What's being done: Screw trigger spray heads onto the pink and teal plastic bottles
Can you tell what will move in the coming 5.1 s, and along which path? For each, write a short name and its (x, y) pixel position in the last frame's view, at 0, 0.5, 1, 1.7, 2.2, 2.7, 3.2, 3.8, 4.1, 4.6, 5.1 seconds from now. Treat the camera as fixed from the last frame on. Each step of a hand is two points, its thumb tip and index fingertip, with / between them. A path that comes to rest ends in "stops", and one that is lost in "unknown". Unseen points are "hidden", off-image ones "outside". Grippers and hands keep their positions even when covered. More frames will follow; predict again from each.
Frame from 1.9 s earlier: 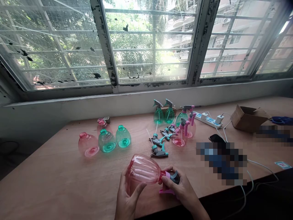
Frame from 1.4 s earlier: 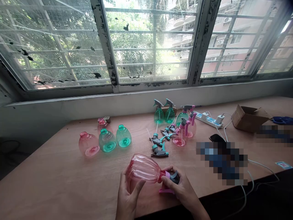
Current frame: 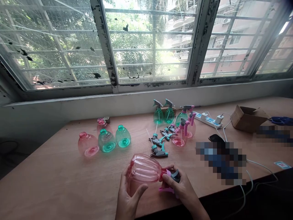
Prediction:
left hand: (144, 180)/(131, 164) (141, 177)/(131, 162) (139, 174)/(129, 163) (141, 176)/(130, 162) (139, 175)/(130, 168) (140, 177)/(130, 166) (143, 179)/(133, 162) (142, 176)/(132, 162) (143, 179)/(132, 163) (143, 178)/(132, 162) (141, 175)/(132, 162)

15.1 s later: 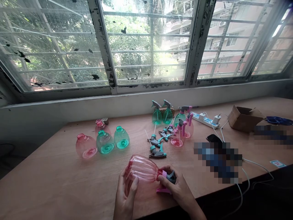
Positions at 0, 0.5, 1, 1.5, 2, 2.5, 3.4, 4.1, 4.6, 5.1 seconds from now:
left hand: (136, 175)/(130, 164) (137, 175)/(130, 165) (136, 175)/(129, 165) (137, 175)/(129, 164) (137, 176)/(130, 165) (137, 177)/(129, 164) (138, 177)/(129, 165) (137, 177)/(129, 165) (136, 177)/(128, 170) (136, 177)/(129, 163)

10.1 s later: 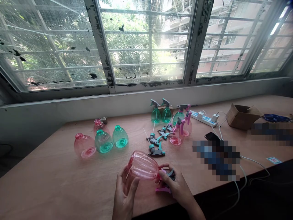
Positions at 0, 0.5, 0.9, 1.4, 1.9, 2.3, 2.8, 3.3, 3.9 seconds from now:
pink ribbed plastic bottle: (144, 166) (146, 165) (144, 168) (147, 170) (143, 171) (141, 182) (144, 186) (148, 190) (160, 167)
pink and grey trigger spray head: (168, 178) (170, 179) (169, 180) (172, 182) (168, 182) (167, 186) (175, 188) (177, 185) (183, 153)
left hand: (136, 176)/(128, 165) (138, 178)/(130, 166) (138, 178)/(130, 168) (141, 183)/(131, 169) (135, 176)/(132, 165) (131, 184)/(128, 166) unknown
right hand: (160, 170)/(158, 170) (165, 165)/(160, 170) (163, 166)/(159, 171) (169, 163)/(161, 168) (164, 167)/(157, 171) (163, 170)/(154, 176) (167, 170)/(157, 177) (179, 158)/(157, 165) (168, 169)/(169, 152)

